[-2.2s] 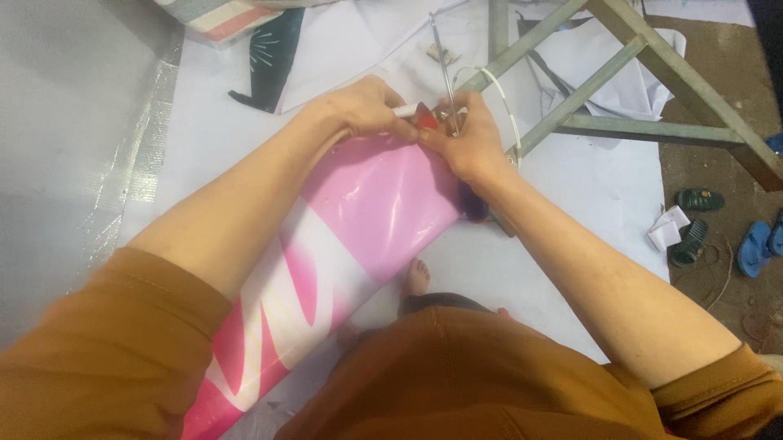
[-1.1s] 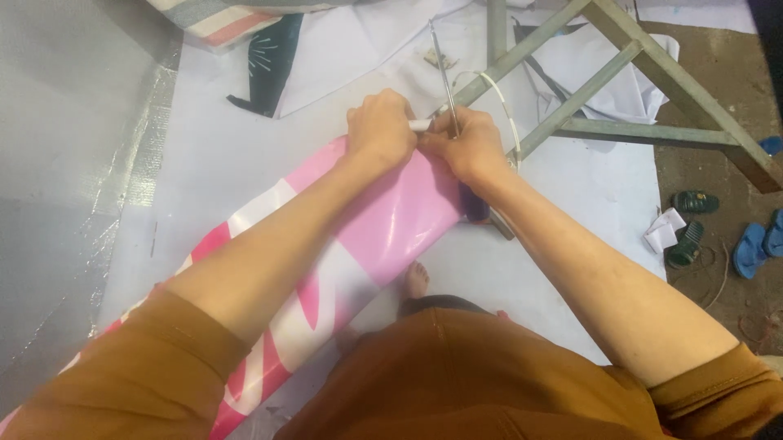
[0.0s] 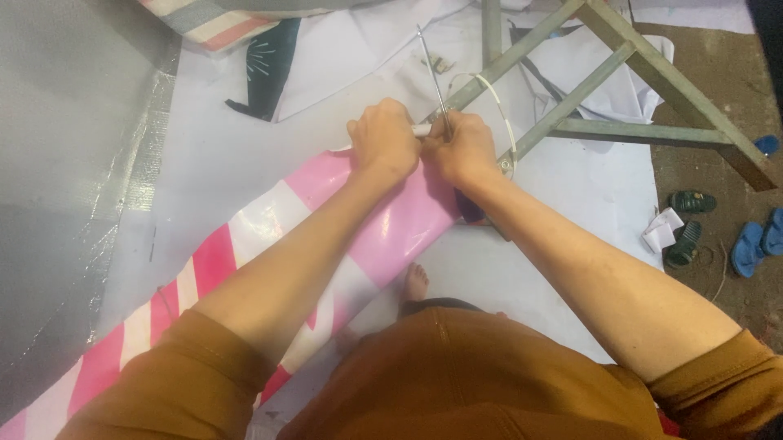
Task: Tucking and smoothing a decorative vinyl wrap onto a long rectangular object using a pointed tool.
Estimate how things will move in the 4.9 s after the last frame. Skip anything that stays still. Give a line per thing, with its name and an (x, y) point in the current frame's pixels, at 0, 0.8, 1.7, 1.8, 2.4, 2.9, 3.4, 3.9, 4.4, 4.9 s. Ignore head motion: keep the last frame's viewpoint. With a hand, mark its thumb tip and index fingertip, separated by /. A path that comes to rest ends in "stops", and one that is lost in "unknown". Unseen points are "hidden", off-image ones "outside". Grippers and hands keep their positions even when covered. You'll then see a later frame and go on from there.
long screwdriver with blue handle: (447, 126) (455, 122) (458, 118) (458, 118) (460, 107) (458, 108) (461, 112) (457, 117) (465, 118) (458, 121)
pink and white printed vinyl wrap: (257, 244) (299, 288) (304, 288) (311, 288) (263, 247) (262, 248) (263, 248) (312, 296) (273, 268) (262, 272)
left hand: (403, 140)/(406, 137) (409, 137)/(409, 127) (411, 134)/(411, 121) (411, 135)/(411, 122) (422, 123)/(420, 115) (408, 128)/(411, 110) (418, 126)/(413, 124) (417, 143)/(397, 129) (425, 146)/(431, 129) (422, 147)/(429, 133)
right hand: (425, 143)/(428, 144) (423, 134)/(433, 129) (426, 136)/(439, 137) (426, 135)/(439, 136) (428, 124)/(441, 120) (429, 124)/(440, 121) (425, 120)/(435, 123) (427, 141)/(438, 137) (431, 137)/(443, 130) (428, 139)/(448, 129)

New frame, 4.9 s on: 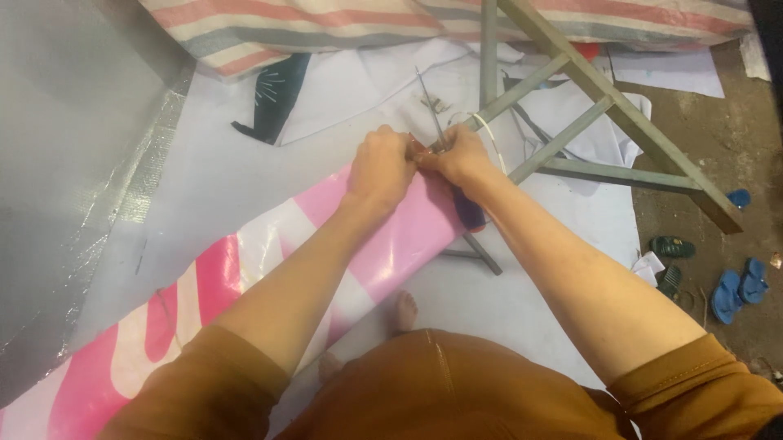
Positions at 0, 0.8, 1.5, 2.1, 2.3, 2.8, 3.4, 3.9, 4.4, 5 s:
long screwdriver with blue handle: (445, 147) (434, 154) (431, 158) (433, 150) stops
pink and white printed vinyl wrap: (239, 281) (236, 293) (234, 306) (231, 290) (230, 288) (278, 323) (279, 335) (234, 272) (233, 277) (232, 282)
left hand: (408, 166)/(416, 153) (404, 176)/(414, 167) (408, 167)/(412, 167) (411, 159)/(414, 160) (414, 166)/(418, 163) (427, 173)/(425, 169) (409, 166)/(413, 164) (418, 162)/(411, 159) (413, 166)/(411, 164) (412, 159)/(411, 159)
right hand: (415, 161)/(436, 154) (418, 166)/(422, 170) (424, 159)/(428, 160) stops

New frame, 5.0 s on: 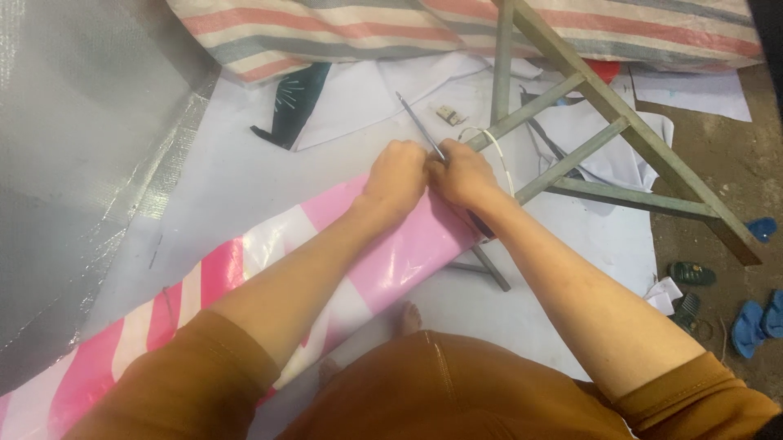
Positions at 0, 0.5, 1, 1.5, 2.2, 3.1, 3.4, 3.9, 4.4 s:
long screwdriver with blue handle: (442, 156) (441, 157) (442, 157) (444, 161) (447, 165) (452, 158) (454, 151) (462, 151) (462, 152)
pink and white printed vinyl wrap: (232, 281) (233, 288) (241, 305) (251, 326) (290, 327) (293, 325) (280, 323) (267, 301) (265, 293)
left hand: (419, 168)/(418, 168) (417, 174)/(414, 170) (414, 170)/(413, 168) (412, 168)/(412, 169) (429, 178)/(427, 168) (435, 172)/(430, 161) (438, 166)/(438, 160) (435, 161)/(439, 166) (434, 163)/(432, 168)
right hand: (432, 167)/(436, 163) (432, 166)/(436, 163) (429, 163)/(436, 158) (433, 168)/(436, 161) (436, 177)/(436, 164) (442, 164)/(442, 156) (450, 160)/(446, 151) (449, 161)/(458, 151) (452, 163)/(462, 147)

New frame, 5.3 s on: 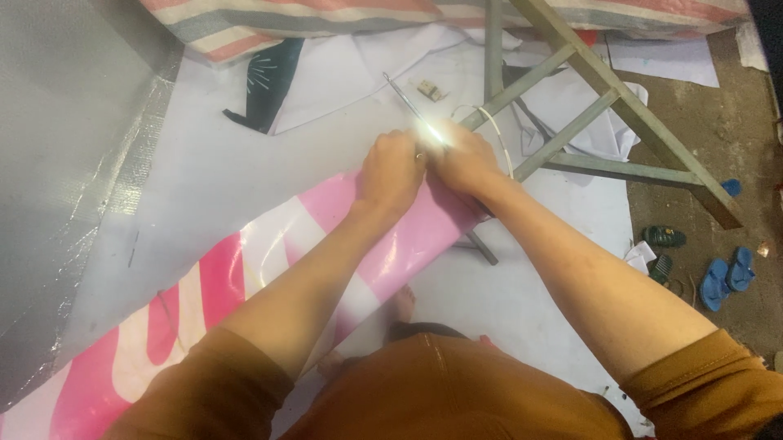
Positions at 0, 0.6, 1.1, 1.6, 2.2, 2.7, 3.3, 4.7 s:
long screwdriver with blue handle: (439, 141) (439, 138) (438, 138) (437, 136) (437, 132) (436, 132) (436, 134) (460, 119)
right hand: (431, 148)/(433, 138) (426, 148)/(432, 139) (422, 149)/(430, 145) (421, 143)/(428, 142) (421, 145)/(431, 137) (421, 145)/(428, 135) (419, 145)/(427, 134) (434, 118)/(452, 95)

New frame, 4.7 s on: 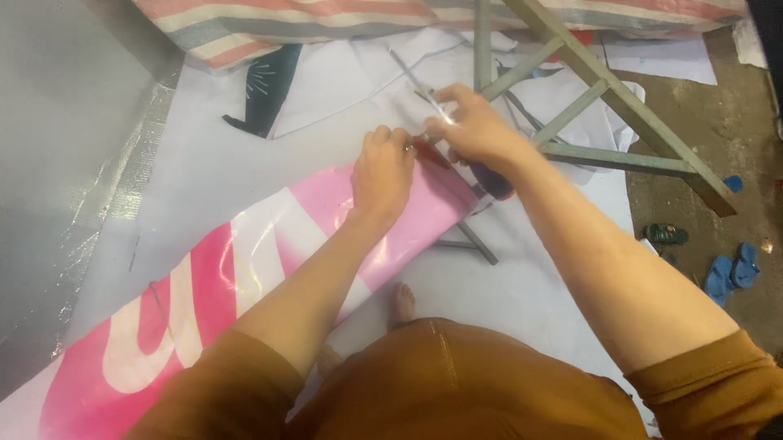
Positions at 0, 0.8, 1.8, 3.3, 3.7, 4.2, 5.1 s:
long screwdriver with blue handle: (450, 122) (532, 137) (494, 139) (277, 215) (245, 194) (236, 222) (232, 212)
pink and white printed vinyl wrap: (228, 287) (243, 287) (239, 300) (199, 307) (200, 302) (213, 295) (212, 302)
left hand: (411, 156)/(406, 151) (418, 156)/(407, 132) (398, 152)/(356, 129) (179, 230)/(175, 212) (177, 210)/(181, 193) (197, 201)/(206, 193) (213, 240)/(196, 200)
right hand: (424, 122)/(442, 99) (538, 147)/(510, 113) (485, 162)/(493, 139) (295, 238)/(272, 215) (250, 219)/(241, 194) (246, 265)/(242, 234) (235, 252)/(246, 224)

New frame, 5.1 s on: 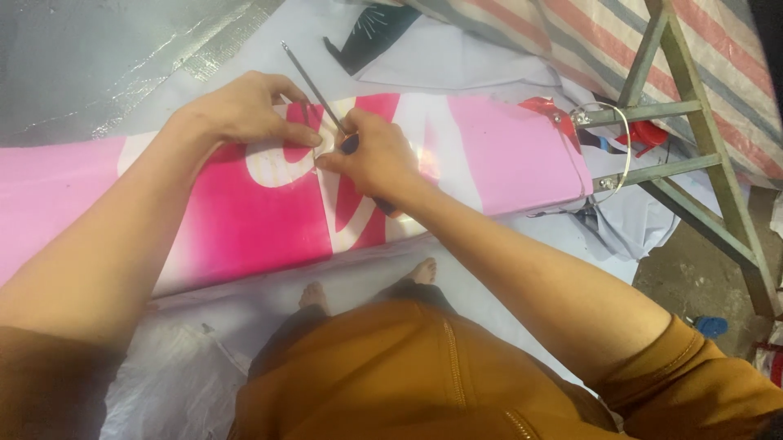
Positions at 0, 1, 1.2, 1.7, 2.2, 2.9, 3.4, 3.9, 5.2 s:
long screwdriver with blue handle: (340, 128) (336, 143) (335, 141) (354, 175) (350, 189) (349, 190) (320, 230) (313, 225) (310, 214)
left hand: (309, 146)/(301, 105) (300, 138)/(302, 116) (305, 135)/(276, 136) (320, 164)/(283, 97) (319, 159)/(304, 133) (317, 154)/(310, 137) (315, 156)/(310, 137) (305, 141)/(304, 135) (296, 124)/(298, 123)
right hand: (324, 166)/(344, 146) (328, 216)/(334, 149) (331, 213)/(340, 144) (342, 242)/(364, 186) (333, 262)/(359, 195) (341, 230)/(352, 182) (355, 223)/(312, 189) (352, 226)/(312, 191) (343, 226)/(305, 178)

